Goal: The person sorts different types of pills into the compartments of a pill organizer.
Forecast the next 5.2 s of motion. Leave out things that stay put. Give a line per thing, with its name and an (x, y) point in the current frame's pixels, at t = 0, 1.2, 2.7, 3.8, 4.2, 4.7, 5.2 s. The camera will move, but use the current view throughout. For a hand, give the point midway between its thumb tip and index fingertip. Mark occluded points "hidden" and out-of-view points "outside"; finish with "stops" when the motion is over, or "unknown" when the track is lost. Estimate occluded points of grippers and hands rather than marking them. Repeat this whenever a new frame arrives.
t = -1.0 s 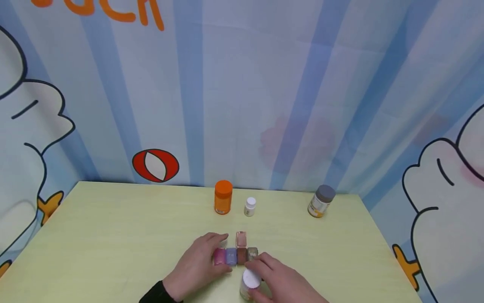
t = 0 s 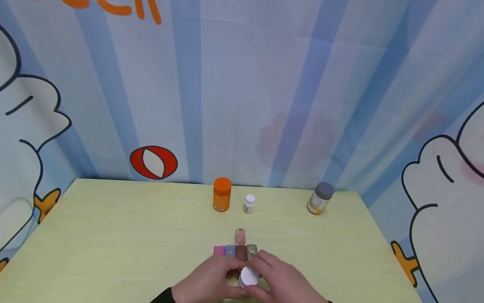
white pill bottle with orange label: (248, 285) (247, 286) (248, 285) (248, 283) (248, 282) (248, 284) (259, 255)
larger white bottle cap: (250, 276) (249, 277) (250, 276) (282, 233) (282, 240) stops
left hand: (252, 274) (251, 275) (251, 275) (251, 277) (250, 277) (242, 254) (228, 245)
right hand: (242, 270) (243, 269) (243, 268) (275, 229) (274, 234) (249, 270) (252, 251)

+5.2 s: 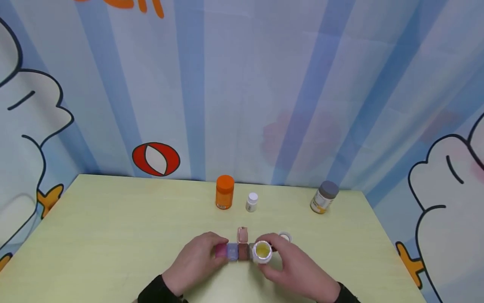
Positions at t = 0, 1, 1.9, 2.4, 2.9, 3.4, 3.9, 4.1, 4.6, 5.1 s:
white pill bottle with orange label: (262, 254) (250, 249) (249, 246) (254, 251) (264, 251) (253, 275) (245, 285) stops
larger white bottle cap: (285, 237) (285, 237) (285, 237) (285, 237) (285, 237) (285, 237) (285, 237) (285, 237) (285, 245) (265, 272)
left hand: (230, 243) (230, 245) (230, 244) (230, 244) (230, 244) (230, 244) (230, 241) (240, 242) (250, 276) (250, 276)
right hand: (255, 250) (251, 239) (246, 241) (254, 241) (259, 244) (249, 265) (253, 255) (274, 231) (275, 238) (254, 263)

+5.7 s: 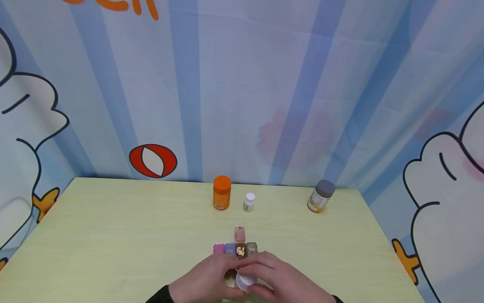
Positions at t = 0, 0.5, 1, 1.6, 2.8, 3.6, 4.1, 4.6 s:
white pill bottle with orange label: (244, 285) (245, 285) (245, 285) (245, 286) (245, 286) (244, 286) (255, 259) (294, 202)
larger white bottle cap: (247, 278) (247, 277) (247, 276) (246, 276) (247, 275) (246, 277) (262, 247) (297, 192)
left hand: (250, 274) (250, 274) (250, 274) (249, 274) (250, 275) (250, 276) (246, 264) (230, 241)
right hand: (242, 273) (241, 271) (243, 267) (244, 265) (243, 268) (241, 267) (259, 236) (293, 187)

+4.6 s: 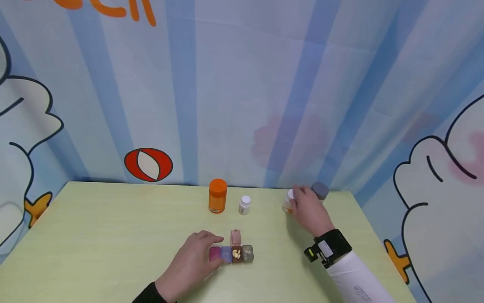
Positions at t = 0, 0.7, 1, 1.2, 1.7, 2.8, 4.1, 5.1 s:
right hand: (288, 190) (241, 230) (239, 241) (237, 247) (235, 249) (226, 249) (227, 231) (246, 201)

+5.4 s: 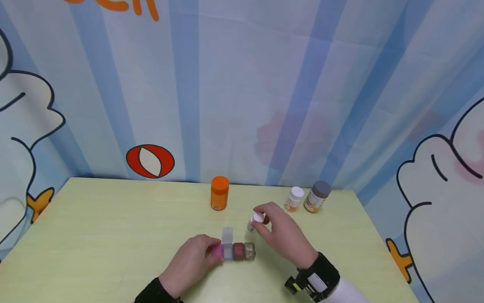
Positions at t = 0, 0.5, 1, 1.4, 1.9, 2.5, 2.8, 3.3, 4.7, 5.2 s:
small white pill bottle: (253, 224) (247, 278) stops
small white bottle cap: (258, 217) (251, 272) (251, 270) (250, 274) stops
left hand: (224, 245) (224, 243) (243, 253) (251, 273) stops
right hand: (251, 214) (247, 266) (249, 262) (245, 268) (243, 269) stops

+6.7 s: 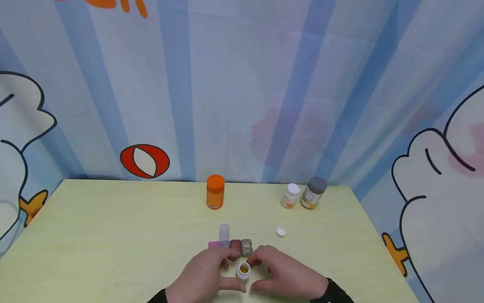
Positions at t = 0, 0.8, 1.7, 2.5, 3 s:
multicolored pill organizer: (230, 246) (230, 249) (223, 249) stops
small white pill bottle: (243, 273) (248, 249) (234, 246) (229, 248) (229, 247)
left hand: (243, 263) (219, 242) stops
right hand: (249, 266) (246, 246) (235, 240) (230, 244) (229, 238)

